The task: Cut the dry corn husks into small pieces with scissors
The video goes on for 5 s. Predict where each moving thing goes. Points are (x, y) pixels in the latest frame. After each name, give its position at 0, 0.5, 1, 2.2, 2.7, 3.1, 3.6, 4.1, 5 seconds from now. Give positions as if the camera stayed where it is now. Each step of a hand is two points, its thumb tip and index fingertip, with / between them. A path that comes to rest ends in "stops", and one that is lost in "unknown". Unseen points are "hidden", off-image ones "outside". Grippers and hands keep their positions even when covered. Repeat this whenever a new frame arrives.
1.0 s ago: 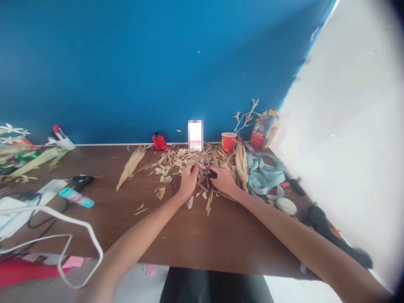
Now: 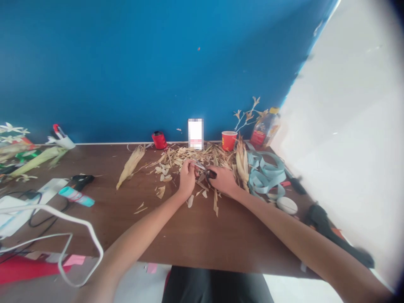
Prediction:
black-handled scissors: (207, 172) (207, 172) (214, 166) (214, 166) (212, 166) (209, 170) (207, 173) (204, 174) (199, 176)
small dry husk piece: (192, 164) (192, 165) (193, 165) (204, 172) (200, 166) (200, 169) (201, 172) hidden hidden
left hand: (194, 163)/(196, 165) (194, 164)/(197, 166) (195, 163)/(197, 167) (208, 175)/(210, 176) (204, 168)/(204, 170) (200, 170)/(199, 176) (203, 173)/(206, 174) (205, 174)/(204, 175) (202, 174)/(203, 176)
right hand: (212, 177)/(206, 170) (211, 176)/(205, 170) (215, 172)/(208, 164) (216, 171)/(211, 161) (214, 171)/(209, 162) (213, 176)/(205, 164) (212, 179)/(202, 166) (213, 179)/(203, 168) (209, 182)/(202, 170)

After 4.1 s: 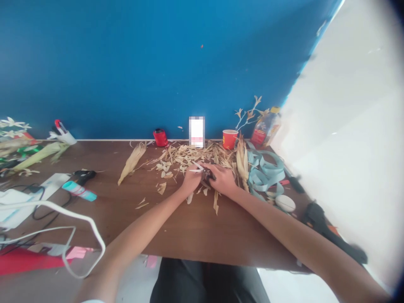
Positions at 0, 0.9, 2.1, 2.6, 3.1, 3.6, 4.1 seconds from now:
black-handled scissors: (205, 172) (200, 174) (211, 164) (212, 164) (211, 165) (209, 168) (207, 169)
left hand: (205, 171)/(205, 172) (202, 171)/(203, 174) (201, 164)/(202, 167) (191, 165)/(192, 170) unknown
right hand: (213, 177)/(203, 165) (209, 179)/(202, 167) (213, 172)/(212, 158) (214, 171)/(212, 158) (213, 171)/(211, 160) (212, 173)/(208, 163) (212, 174)/(206, 164)

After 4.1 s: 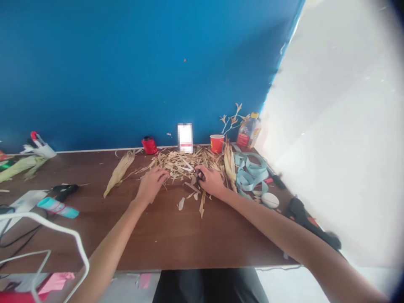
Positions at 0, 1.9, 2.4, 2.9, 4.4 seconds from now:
black-handled scissors: (197, 173) (209, 164) stops
whole dry corn husk: (120, 171) hidden (205, 152) (203, 151) (201, 148)
right hand: (201, 178)/(196, 169) (204, 165)/(206, 158) unknown

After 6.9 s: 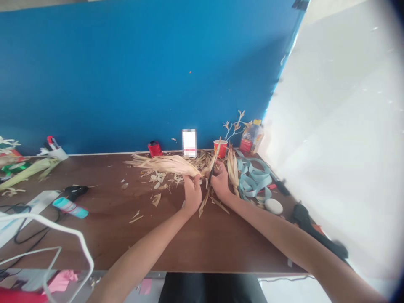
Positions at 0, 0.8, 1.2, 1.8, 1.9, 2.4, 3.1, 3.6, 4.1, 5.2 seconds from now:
whole dry corn husk: (170, 165) (183, 155) (191, 165) (214, 149) (201, 134) (118, 146) (128, 170) stops
long dry husk strip: (213, 159) (208, 158) (209, 158) (215, 157) (216, 157) (209, 158) (205, 159) (202, 162) (200, 167) (207, 166)
left hand: (197, 174)/(192, 169) (201, 174)/(197, 170) (203, 177)/(198, 171) (205, 179)/(200, 170) (194, 170)/(189, 163) (122, 166)/(113, 164) (204, 174)/(206, 172) (198, 173)/(199, 174) (198, 173)/(200, 175) (191, 173)/(194, 175)
right hand: (208, 174)/(212, 163) (204, 175)/(207, 166) (203, 176)/(206, 168) (209, 171)/(211, 164) (210, 171)/(212, 165) (208, 172)/(209, 167) (208, 175)/(205, 168) (203, 176)/(204, 170) (202, 176)/(202, 169) (208, 174)/(209, 165)

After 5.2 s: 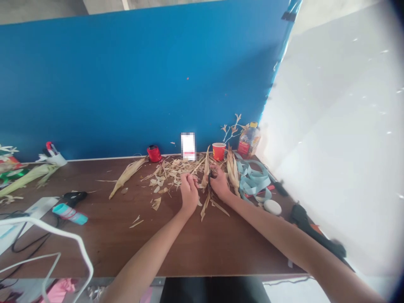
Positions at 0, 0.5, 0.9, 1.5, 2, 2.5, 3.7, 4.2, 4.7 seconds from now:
black-handled scissors: (213, 173) (215, 173) (214, 173) (209, 177) (208, 177) (207, 178) (205, 181) stops
long dry husk strip: (206, 168) (210, 169) (208, 167) (201, 175) (199, 175) (197, 174) (196, 169) (194, 170) (187, 173)
left hand: (190, 176)/(194, 178) (178, 176)/(182, 173) (192, 175)/(193, 175) (201, 176)/(202, 177) (196, 175)/(198, 179) (198, 176)/(199, 179) (198, 176)/(198, 182) (196, 175)/(198, 179) (190, 176)/(192, 178)
right hand: (208, 177)/(208, 167) (210, 174)/(213, 165) (210, 174)/(212, 165) (205, 179)/(203, 172) (203, 180)/(202, 174) (202, 181)/(200, 174) (201, 185)/(198, 181) stops

